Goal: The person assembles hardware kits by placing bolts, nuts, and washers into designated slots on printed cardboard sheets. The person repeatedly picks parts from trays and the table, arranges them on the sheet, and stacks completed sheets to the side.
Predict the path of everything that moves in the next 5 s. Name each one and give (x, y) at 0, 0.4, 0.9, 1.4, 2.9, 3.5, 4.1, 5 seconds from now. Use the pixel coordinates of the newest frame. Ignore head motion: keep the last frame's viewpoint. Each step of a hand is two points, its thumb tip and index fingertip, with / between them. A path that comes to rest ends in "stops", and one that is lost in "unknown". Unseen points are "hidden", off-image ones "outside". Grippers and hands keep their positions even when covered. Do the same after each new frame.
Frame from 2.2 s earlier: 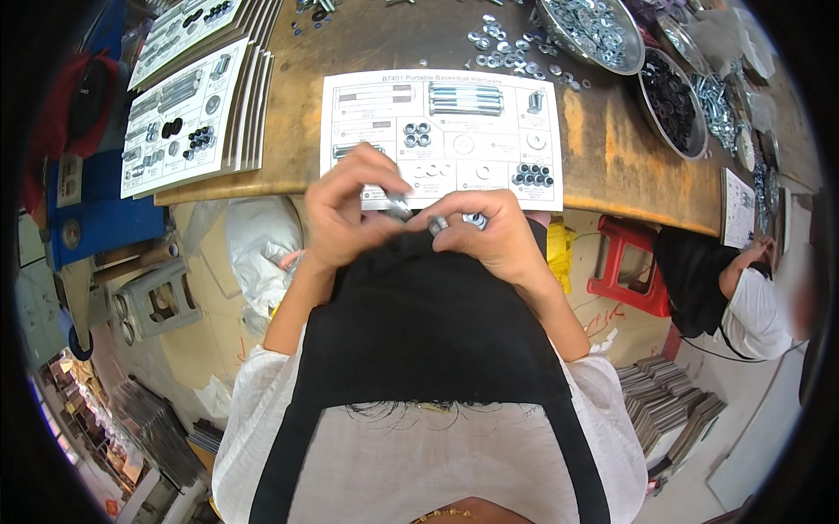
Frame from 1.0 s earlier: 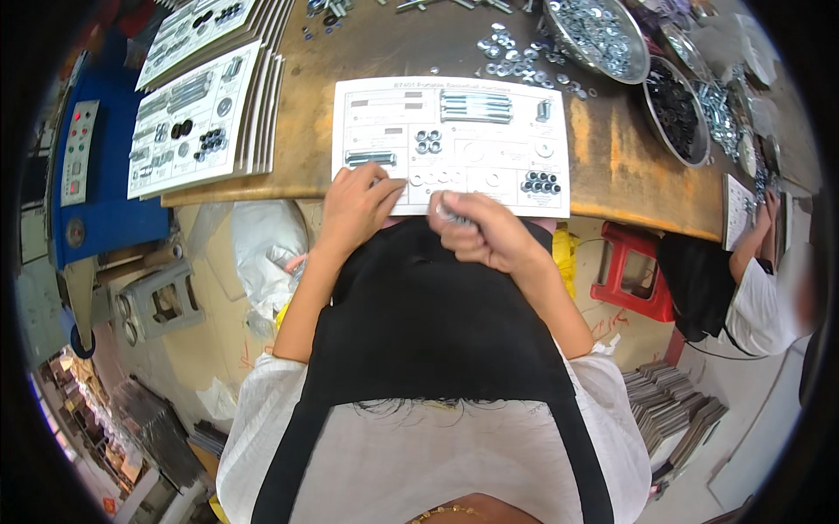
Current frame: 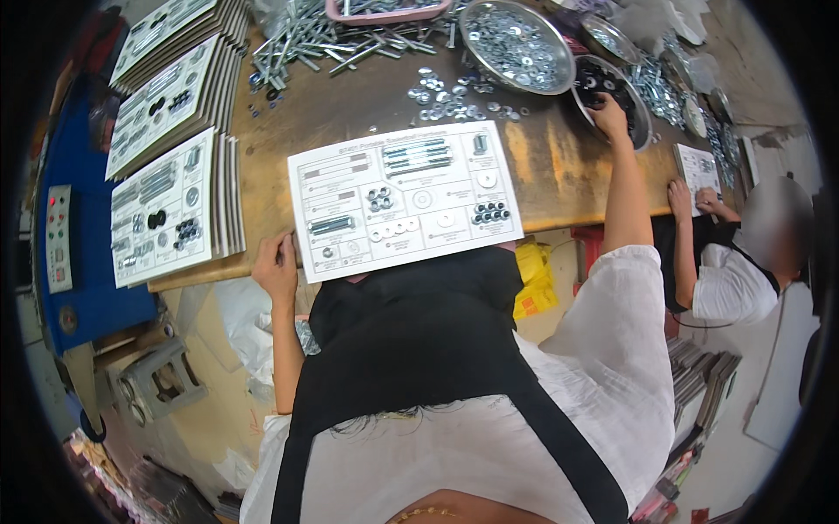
stack of black washers: hidden hidden hidden (591, 83) (410, 241) (413, 237) (405, 277) (416, 240)
black washer: hidden hidden hidden hidden hidden (398, 241) (434, 195) (437, 195)
left hand: (287, 239)/(286, 234) (288, 233)/(290, 227) (284, 235)/(285, 230) (286, 233)/(288, 229) (397, 256)/(397, 212) (401, 256)/(394, 221) (425, 199)/(439, 185) (396, 255)/(390, 218)
right hand: (585, 109)/(597, 94) (576, 91)/(587, 76) (571, 83)/(580, 79) (583, 83)/(591, 78) (405, 265)/(390, 235) (407, 259)/(392, 231) (408, 299)/(389, 277) (407, 258)/(393, 238)

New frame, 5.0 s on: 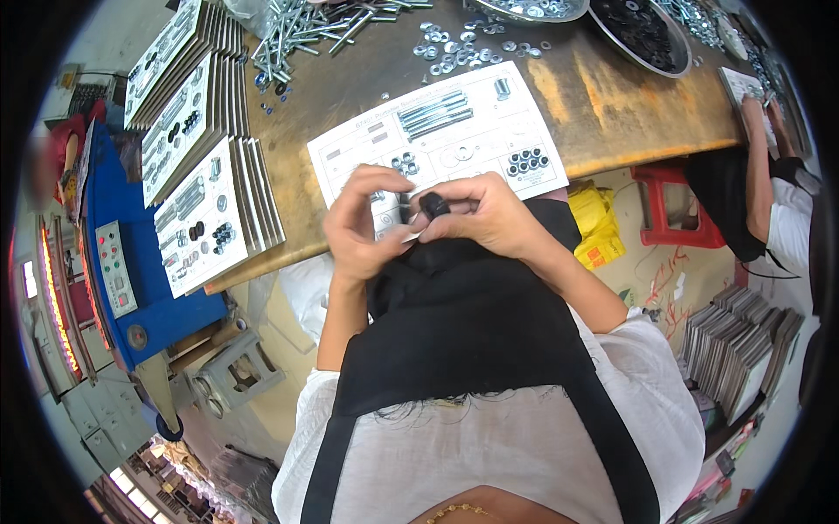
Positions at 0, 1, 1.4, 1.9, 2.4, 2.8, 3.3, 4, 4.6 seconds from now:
stack of black washers: (434, 206) (624, 13) hidden hidden hidden hidden hidden hidden hidden
black washer: (410, 236) (443, 159) stops
small stack of silver washers: hidden hidden hidden hidden hidden (450, 50) (384, 68) (422, 71) (381, 64)
left hand: (413, 226)/(398, 187) (404, 177)/(408, 153) (425, 155)/(429, 141) (425, 162)/(429, 151) (475, 57)/(470, 45) (454, 49)/(447, 42) (389, 65)/(382, 62) (433, 75)/(428, 69) (379, 59)/(375, 56)
right hand: (425, 228)/(410, 207) (612, 9)/(621, 5) (499, 55)/(496, 46) (512, 48)/(507, 40) (536, 57)/(532, 43) (539, 50)/(538, 43) (516, 53)/(516, 46) (509, 51)/(513, 43) (473, 62)/(477, 53)

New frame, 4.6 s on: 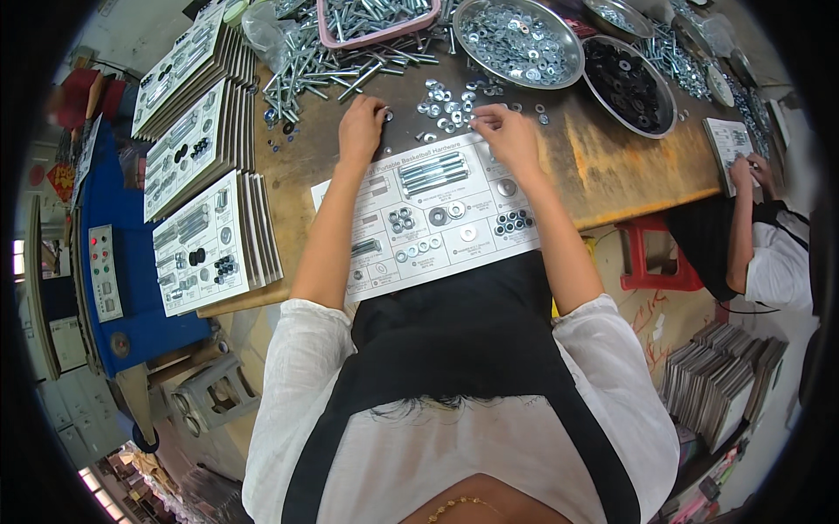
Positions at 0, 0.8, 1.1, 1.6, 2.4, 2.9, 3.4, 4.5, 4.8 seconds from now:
small stack of silver washers: (387, 115) (390, 118) (393, 120) (389, 125) (390, 134) (421, 262) (412, 248) (470, 234) (470, 234)
left hand: (385, 111)/(382, 106) (385, 124)/(386, 108) (387, 128)/(390, 112) (377, 123)/(383, 112) (383, 141)/(382, 131) (399, 280)/(408, 260) (398, 264)/(396, 240) (318, 119)/(304, 127) (308, 107)/(289, 115)
right hand: (473, 124)/(477, 114) (437, 109)/(437, 100) (432, 110)/(430, 99) (392, 121)/(394, 118) (394, 129)/(394, 124) (418, 278)/(412, 268) (406, 256)/(394, 238) (458, 188)/(444, 186) (473, 190)/(462, 190)

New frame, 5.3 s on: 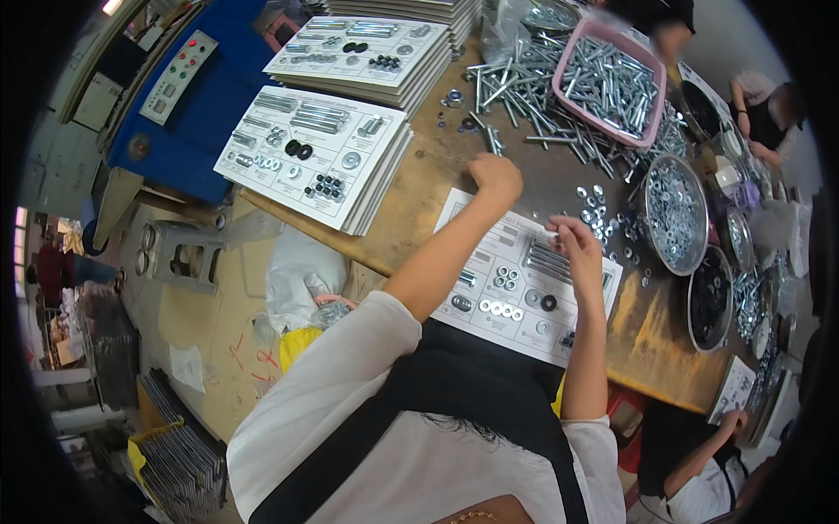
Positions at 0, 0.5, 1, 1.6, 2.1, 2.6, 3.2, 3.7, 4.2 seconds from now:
bunch of long silver bolts: hidden hidden (491, 156) (494, 161) (490, 224) (472, 214) (491, 228) stops
long silver bolt: hidden hidden (568, 140) (543, 185) (505, 212) (476, 210) (493, 221) stops
long silver bolt: hidden hidden (483, 125) (501, 153) stops
left hand: (507, 170)/(493, 166) (497, 154)/(500, 151) (468, 135)/(471, 119) (480, 154)/(480, 146) (466, 218)/(473, 205) (457, 197)/(460, 186) (467, 225)/(475, 208) (468, 226)/(479, 207) (421, 216)/(426, 207)
right hand: (562, 225)/(552, 219) (566, 140)/(562, 129) (570, 147)/(573, 139) (543, 209)/(542, 197) (518, 232)/(519, 221) (496, 227)/(495, 221) (533, 237)/(533, 220) (540, 224)/(540, 212) (599, 114)/(609, 111)

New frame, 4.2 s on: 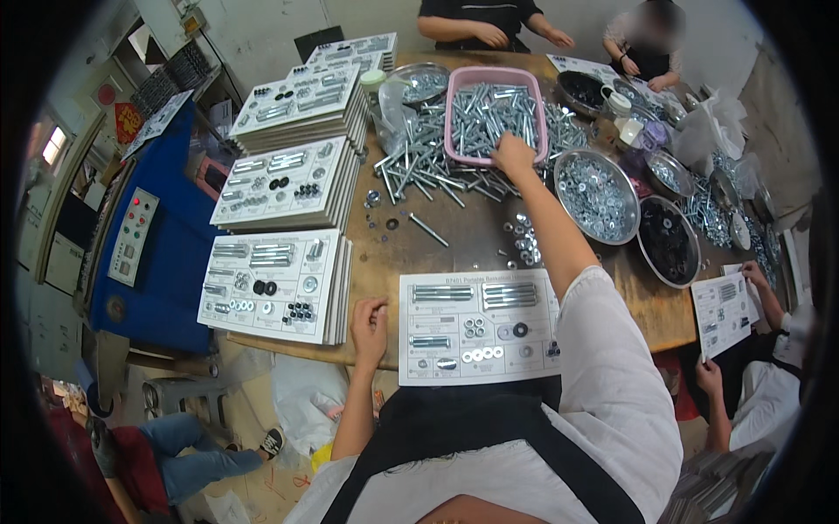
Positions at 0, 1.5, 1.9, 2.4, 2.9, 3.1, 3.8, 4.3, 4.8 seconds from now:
printed hardware kit sheet: (482, 327) (482, 327) (482, 327) (482, 327) (489, 317) (489, 317) (487, 311) (479, 295) (353, 265)
bunch of long silver bolts: (442, 295) (442, 295) (442, 293) (441, 291) (221, 253) stops
long silver bolt: (442, 288) (442, 288) (444, 292) (446, 300) (401, 341) stops
short silver bolt: hidden (443, 332) (421, 333) stops
left hand: (383, 309)/(385, 301) (427, 312)/(431, 303) (422, 301)/(421, 281) (423, 300)/(426, 285) (391, 335)/(384, 336) (408, 357)/(400, 351) (407, 352)/(402, 325) (376, 344)/(371, 310) (255, 296)/(255, 265)
right hand: (494, 154)/(501, 146) (498, 297)/(490, 289) (478, 287)/(476, 273) (476, 294)/(472, 281) (582, 293)/(587, 271) (574, 302)/(579, 285) (573, 289)/(567, 285) (592, 261)/(581, 252) (470, 222)/(455, 213)

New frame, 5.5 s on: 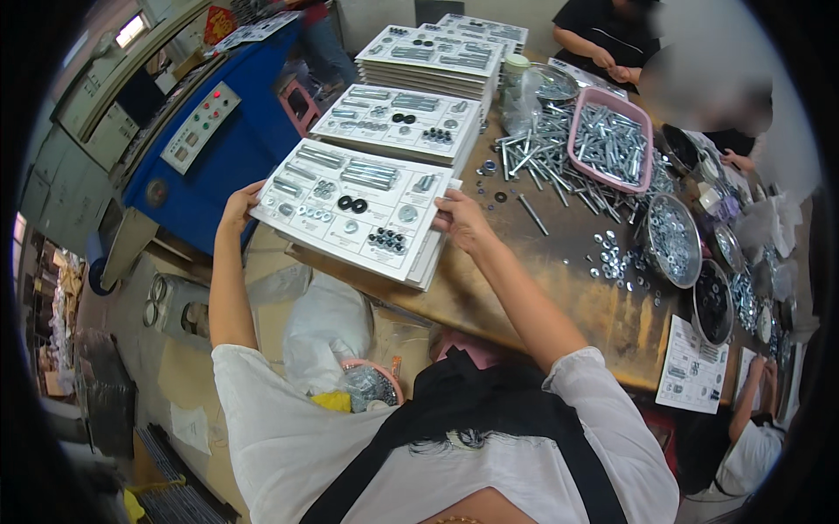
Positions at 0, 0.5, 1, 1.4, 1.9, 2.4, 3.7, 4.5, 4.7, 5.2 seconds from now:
printed hardware kit sheet: (692, 367) (692, 367) (692, 367) (692, 367) (692, 367) (688, 369) (673, 366) (665, 365) (653, 359) (596, 337)
left hand: (259, 200)/(269, 182) (270, 209)/(281, 189) (266, 201)/(270, 188) (274, 222)/(273, 243) (372, 273)/(375, 299) (462, 292)/(451, 315) (615, 382)/(609, 394) (611, 380)/(605, 392) (589, 376)/(588, 386) (508, 349)/(507, 362)
right hand: (434, 198)/(432, 189) (449, 202)/(446, 194) (494, 207)/(484, 203) (619, 257)/(614, 249) (704, 384)/(706, 377) (680, 404)/(674, 397) (649, 395)/(654, 386) (678, 412)/(683, 405) (675, 426)/(681, 417) (644, 411)/(643, 400)

